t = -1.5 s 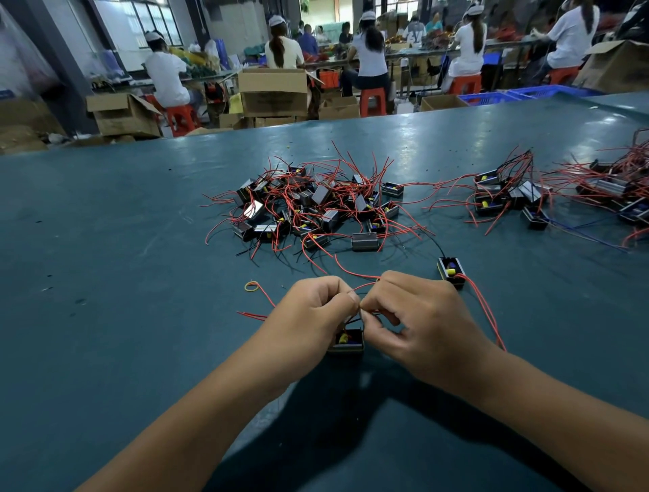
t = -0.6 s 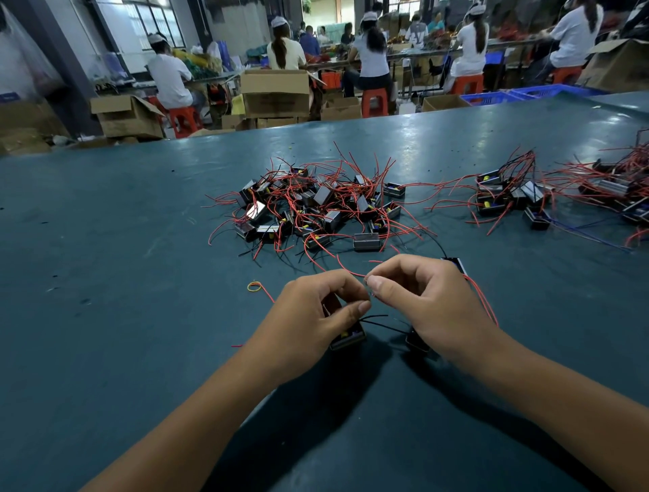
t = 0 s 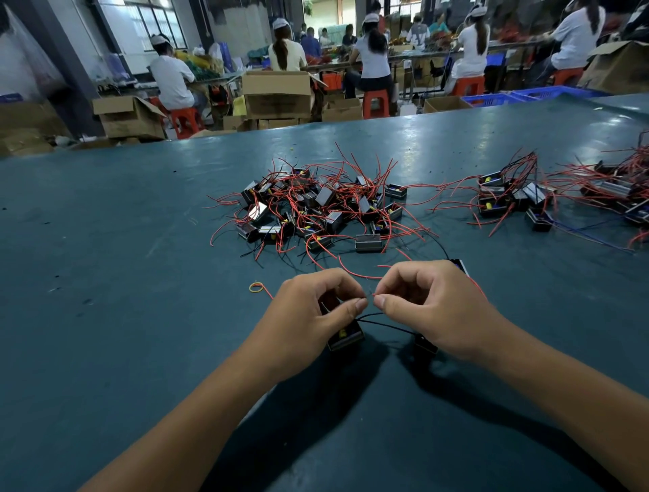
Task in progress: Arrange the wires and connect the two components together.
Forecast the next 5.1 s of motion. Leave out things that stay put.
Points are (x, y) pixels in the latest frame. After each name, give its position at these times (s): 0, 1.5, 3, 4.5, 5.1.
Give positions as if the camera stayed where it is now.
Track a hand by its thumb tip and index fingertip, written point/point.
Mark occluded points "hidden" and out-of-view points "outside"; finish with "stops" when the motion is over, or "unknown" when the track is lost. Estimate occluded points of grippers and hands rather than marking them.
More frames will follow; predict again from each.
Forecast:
black module with red wires: (344, 333) (347, 336) (345, 357) (360, 363) (364, 367)
left hand: (364, 302)/(361, 306) (351, 300)/(356, 300) (366, 317)/(366, 321) (366, 302)/(362, 314) (365, 295)/(358, 309)
right hand: (373, 301)/(380, 307) (383, 310)/(389, 310) (384, 285)/(380, 292) (371, 291)/(374, 301) (368, 305)/(374, 313)

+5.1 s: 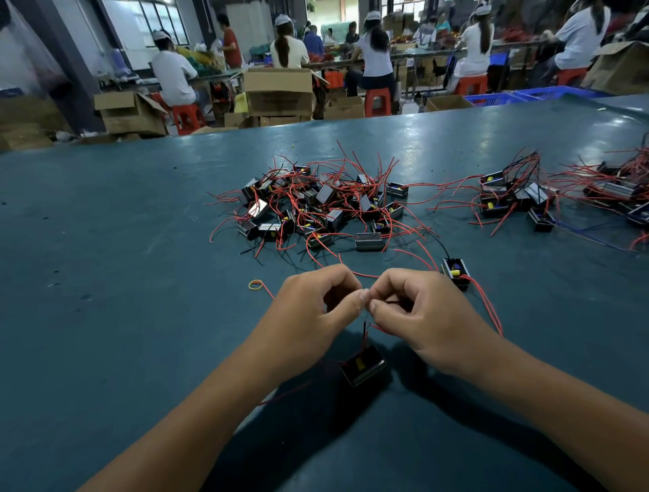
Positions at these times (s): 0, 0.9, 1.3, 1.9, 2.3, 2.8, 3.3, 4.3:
left hand: (365, 293)/(358, 308) (360, 307)/(362, 298) (360, 300)/(358, 296) (360, 302)/(358, 303) (364, 298)/(357, 303) (363, 304)/(358, 323) (354, 296)/(358, 285) (363, 295)/(359, 299)

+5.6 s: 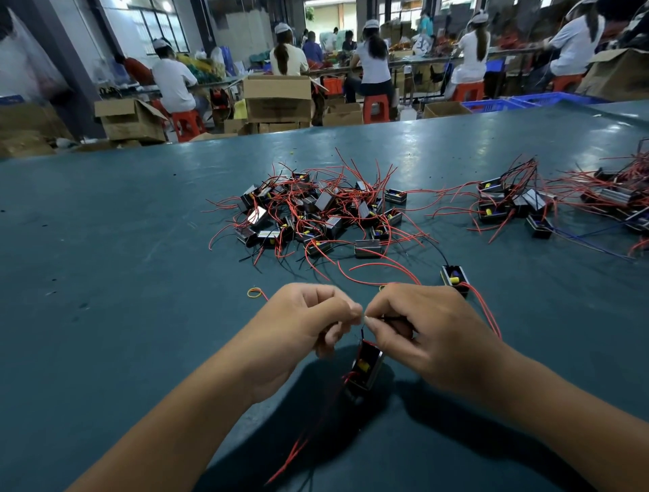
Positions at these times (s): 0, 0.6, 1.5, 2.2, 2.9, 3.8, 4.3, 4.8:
black module with red wires: (365, 366) (363, 371) (369, 352) (347, 349) (338, 336) (326, 337) (330, 333) (361, 305)
black module with red wires: hidden hidden hidden hidden (414, 342) (419, 334) (420, 333) (388, 294)
left hand: (357, 311)/(353, 326) (362, 300)/(360, 300) (362, 306)/(366, 306) (361, 303)/(363, 310) (326, 288)/(330, 294) (330, 298)/(326, 301) (340, 338)/(323, 330) (365, 309)/(355, 308)
right hand: (368, 314)/(374, 321) (367, 314)/(374, 321) (374, 298)/(377, 304) (373, 297)/(375, 289) (377, 293)/(380, 290) (391, 289)/(395, 285) (409, 342)/(407, 322) (377, 287)/(386, 291)

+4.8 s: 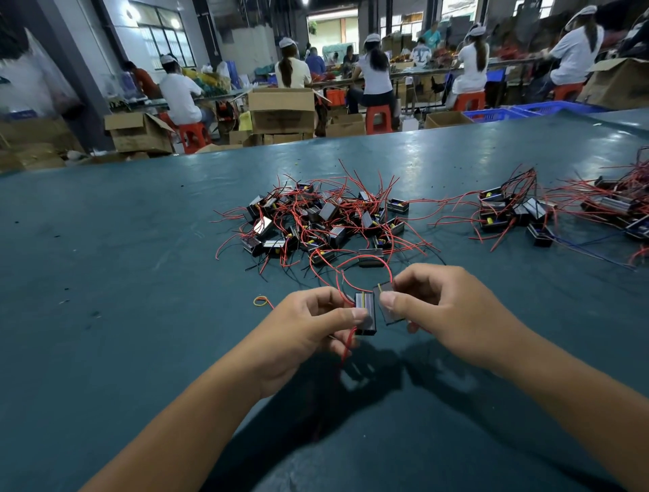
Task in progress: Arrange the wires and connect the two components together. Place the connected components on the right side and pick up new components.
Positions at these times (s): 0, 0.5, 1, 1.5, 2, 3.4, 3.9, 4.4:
black module with red wires: (365, 312) (360, 303) (394, 270) hidden hidden hidden hidden hidden
black module with red wires: (391, 302) (379, 294) (413, 260) hidden hidden hidden hidden hidden
black module with red wires: (394, 225) (394, 225) (394, 225) (394, 225) (397, 224) (334, 263) (323, 264) (324, 264)
left hand: (369, 317)/(359, 316) (370, 307)/(357, 308) (372, 306)/(374, 296) (358, 296)/(360, 298) (356, 297)/(356, 302) (330, 274)/(333, 259) (326, 274)/(320, 267) (323, 271)/(320, 261)
right hand: (380, 295)/(389, 299) (371, 303)/(360, 299) (395, 280)/(392, 262) (481, 183)/(517, 152) (414, 226)/(397, 214) (337, 286)/(346, 269) (338, 279)/(345, 269) (332, 285)/(341, 276)

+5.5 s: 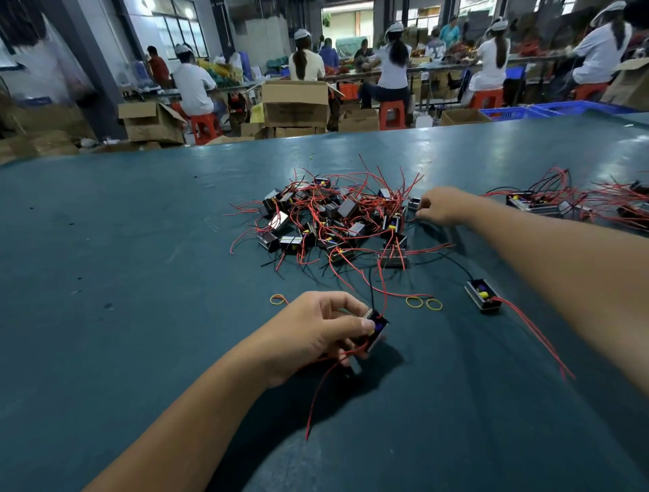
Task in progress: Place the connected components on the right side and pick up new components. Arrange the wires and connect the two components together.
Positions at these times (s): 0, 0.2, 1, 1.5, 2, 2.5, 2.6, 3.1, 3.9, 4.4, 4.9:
black module with red wires: (371, 330) (355, 330) (350, 346) (357, 369) hidden hidden hidden hidden (375, 366) (383, 369) (376, 366)
black module with red wires: (417, 206) (419, 198) (418, 303) (425, 310) (421, 312) (433, 329) (433, 333) (444, 339) (458, 333) (452, 336) (451, 339)
left hand: (374, 327)/(372, 322) (358, 321)/(364, 328) (361, 344)/(356, 331) (375, 308)/(367, 308) (413, 338)/(396, 313) (377, 326)/(387, 324) (379, 331)/(385, 327) (395, 332)/(393, 328) (376, 312)/(375, 316) (391, 311)/(391, 312) (383, 306)/(381, 308)
right hand: (417, 211)/(427, 217) (420, 207)/(427, 214) (415, 326)/(409, 313) (423, 326)/(427, 304) (425, 330)/(411, 291) (438, 337)/(420, 308) (440, 342)/(423, 318) (429, 338)/(400, 332) (423, 325)/(410, 317) (417, 332)/(407, 317) (413, 338)/(402, 330)

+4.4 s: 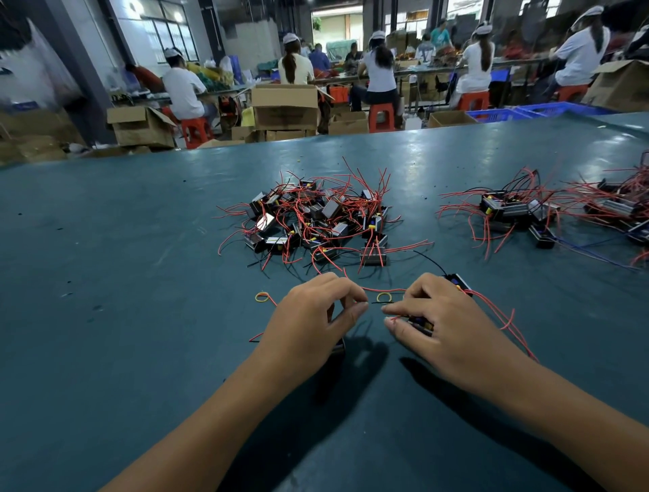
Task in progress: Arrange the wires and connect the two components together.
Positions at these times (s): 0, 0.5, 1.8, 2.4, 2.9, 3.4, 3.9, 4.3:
black module with red wires: (420, 325) (417, 327) (421, 315) (419, 322) (418, 324) (423, 318) (431, 311) (428, 311)
left hand: (363, 303)/(363, 304) (356, 298)/(355, 301) (356, 315)/(364, 310) (355, 321)/(364, 322) (358, 325)/(355, 328) (354, 327)/(350, 330) (348, 317)/(347, 323) (351, 314)/(347, 329)
right hand: (387, 322)/(380, 309) (383, 327)/(374, 321) (387, 316)/(383, 312) (387, 321)/(384, 319) (385, 325)/(391, 327) (392, 325)/(390, 316) (398, 309)/(399, 315) (398, 297)/(396, 303)

